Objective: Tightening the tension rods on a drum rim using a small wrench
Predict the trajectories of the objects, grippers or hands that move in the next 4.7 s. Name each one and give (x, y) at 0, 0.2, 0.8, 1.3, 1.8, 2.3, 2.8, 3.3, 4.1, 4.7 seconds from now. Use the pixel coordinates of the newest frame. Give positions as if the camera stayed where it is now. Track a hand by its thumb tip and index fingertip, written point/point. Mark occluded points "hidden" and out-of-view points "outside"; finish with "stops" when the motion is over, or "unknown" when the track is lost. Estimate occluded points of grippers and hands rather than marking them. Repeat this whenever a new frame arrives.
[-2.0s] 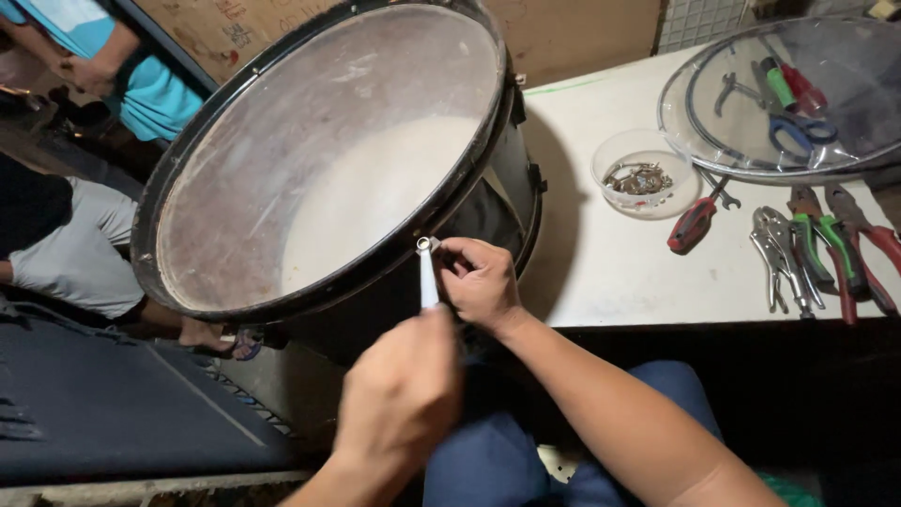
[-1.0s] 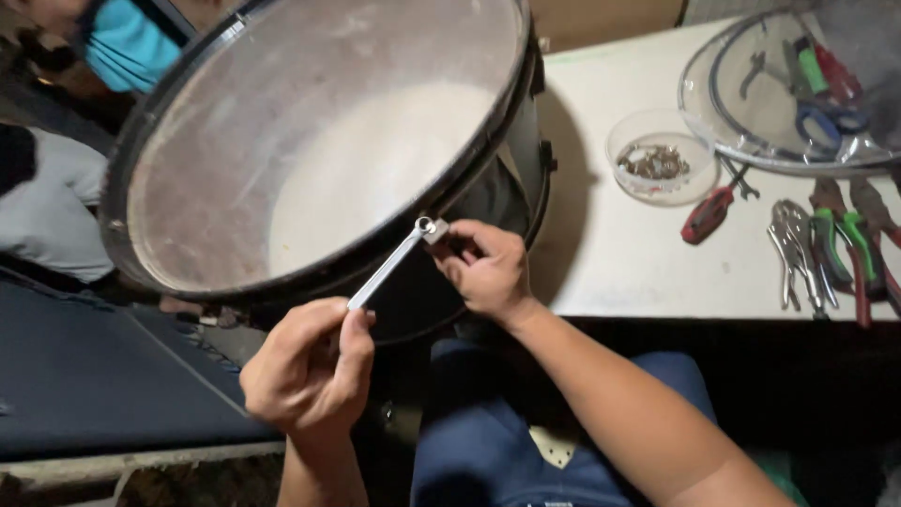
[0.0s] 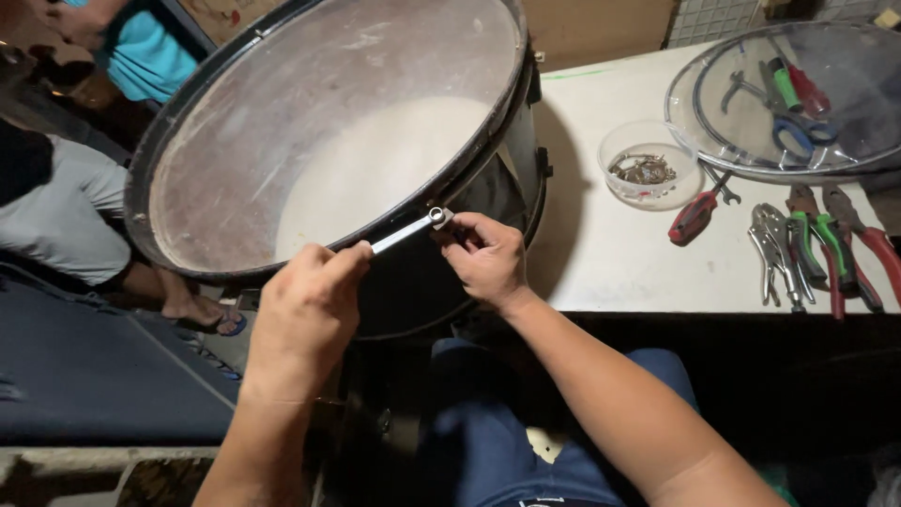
small silver wrench: (400, 235) (402, 238) (518, 220) (399, 240) (402, 236) (408, 242) (421, 248) (382, 234) (312, 210) (309, 52)
left hand: (353, 263)/(368, 257) (351, 286)/(370, 249) (519, 244)/(497, 273) (368, 276)/(368, 267) (357, 266)/(372, 252) (364, 283)/(381, 259) (403, 313)/(408, 273) (518, 139)/(516, 162) (304, 247)/(290, 253) (280, 90)/(291, 58)
right hand: (443, 243)/(445, 226) (440, 235)/(444, 228) (470, 233)/(446, 224) (446, 225)/(440, 226) (448, 228)/(442, 229) (449, 233)/(441, 226) (440, 226)/(432, 216) (429, 244)/(424, 228) (442, 226)/(436, 226) (439, 224)/(433, 221)

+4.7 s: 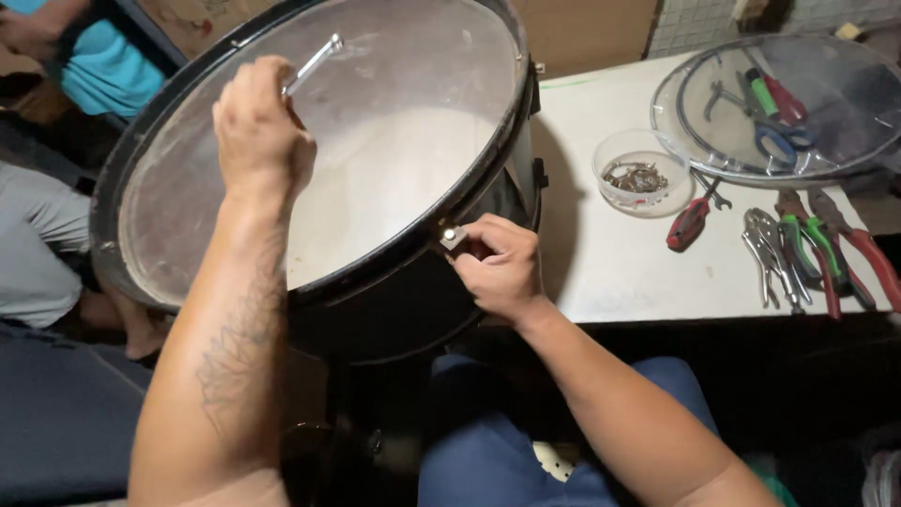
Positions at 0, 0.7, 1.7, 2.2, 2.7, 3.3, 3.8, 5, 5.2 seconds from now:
small silver wrench: (308, 69) (291, 77) (266, 99) (266, 102) (263, 103) (274, 112) stops
left hand: (276, 109)/(289, 76) (262, 124)/(268, 86) (242, 133)/(237, 105) (246, 132)/(236, 106) (240, 136)/(235, 103) (238, 146)/(243, 108) stops

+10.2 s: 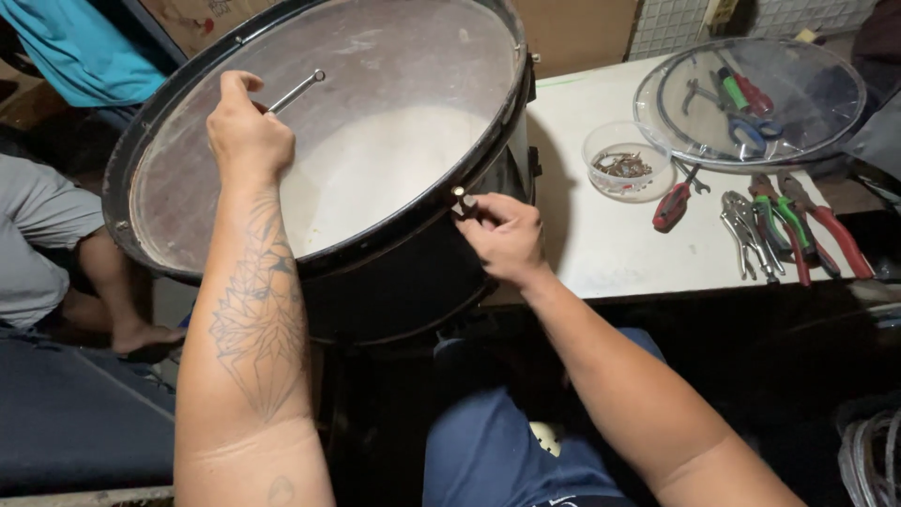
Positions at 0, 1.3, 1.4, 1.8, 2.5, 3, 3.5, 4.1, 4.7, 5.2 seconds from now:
left hand: (260, 121)/(258, 87) (277, 123)/(280, 112) (281, 127)/(285, 115) (277, 126)/(277, 109) (288, 121)/(286, 110) (288, 124)/(286, 111) (285, 124)/(282, 111) (283, 127)/(282, 111) (290, 126)/(287, 111) (278, 128)/(281, 111)
right hand: (459, 213)/(458, 212) (457, 213)/(461, 207) (457, 219)/(468, 204) (455, 189)/(458, 190) (667, 115)/(700, 99) (487, 343)/(491, 337) (475, 344)/(479, 337) (476, 342)/(494, 350) (497, 337)/(503, 329) (506, 352)/(523, 358)

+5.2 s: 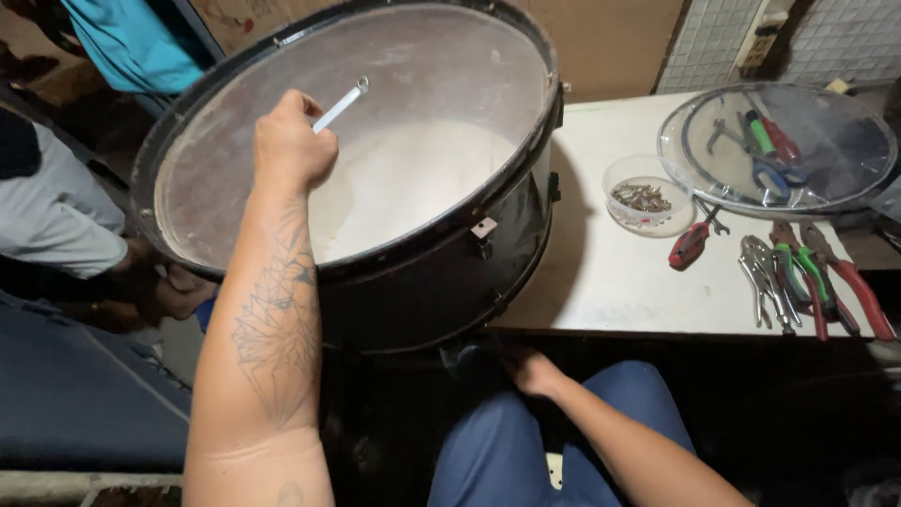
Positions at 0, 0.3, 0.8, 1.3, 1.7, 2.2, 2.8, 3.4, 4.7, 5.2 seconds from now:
black drum with clear head: (349, 166) (351, 164) (350, 164) (350, 163) (352, 163) (358, 154) (342, 148) (361, 149) (365, 144) (353, 145)
small silver wrench: (336, 108) (337, 112) (338, 113) (338, 112) (339, 114) (353, 108) (373, 116) (144, 122) (134, 297) (61, 289)
metal tension rod: (566, 87) (566, 87) (566, 87) (566, 87) (566, 87) (566, 87) (566, 87) (566, 87) (566, 87) (572, 146)
left hand: (314, 133)/(319, 117) (319, 132)/(319, 116) (320, 135)/(319, 118) (319, 134)/(318, 118) (316, 135)/(322, 122) (331, 129)/(333, 115) (354, 132)/(354, 124) (166, 126)/(171, 138) (211, 277)/(215, 310) (145, 278)/(148, 261)
right hand: (510, 373)/(526, 382) (504, 381)/(514, 378) (506, 379)/(520, 377) (512, 380)/(522, 385) (526, 392)/(517, 393) (550, 443)/(527, 433) (572, 417)/(564, 407) (578, 228)/(581, 229) (531, 126)/(567, 108) (543, 193)/(597, 170)

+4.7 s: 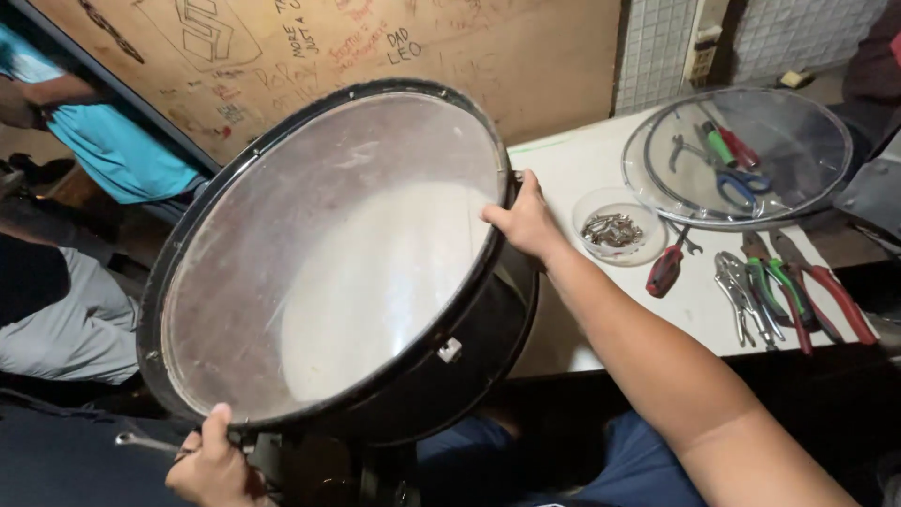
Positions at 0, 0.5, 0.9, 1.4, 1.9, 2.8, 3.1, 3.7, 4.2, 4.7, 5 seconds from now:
black drum with clear head: (335, 262) (324, 269) (349, 251) (358, 245) (355, 239) (365, 251) stops
small silver wrench: (158, 445) (95, 454) (115, 387) (132, 330) (229, 328) (499, 322) (501, 316) (489, 339) (505, 345) (541, 353) (538, 350)
metal tension rod: (520, 176) (527, 234) (534, 289) (514, 301) (509, 304) (512, 300) (514, 299) (510, 308) stops
left hand: (221, 407)/(230, 436) (165, 425)/(166, 404) (171, 359)/(167, 362) (174, 326)/(172, 340) (130, 319)/(136, 340) (478, 368)/(487, 335) (477, 363)/(490, 329) (466, 374)/(470, 356) (501, 382)/(504, 384) (569, 389)/(572, 374) (556, 391)/(568, 374)
right hand: (484, 211)/(516, 182) (499, 286)/(550, 244) (520, 318)/(541, 283) (513, 312)/(515, 297) (506, 307)/(510, 302) (513, 309)/(515, 297) (514, 312)/(509, 291) (514, 310)/(510, 300) (513, 308)/(510, 302) (506, 312)/(507, 303) (506, 312)/(506, 299)

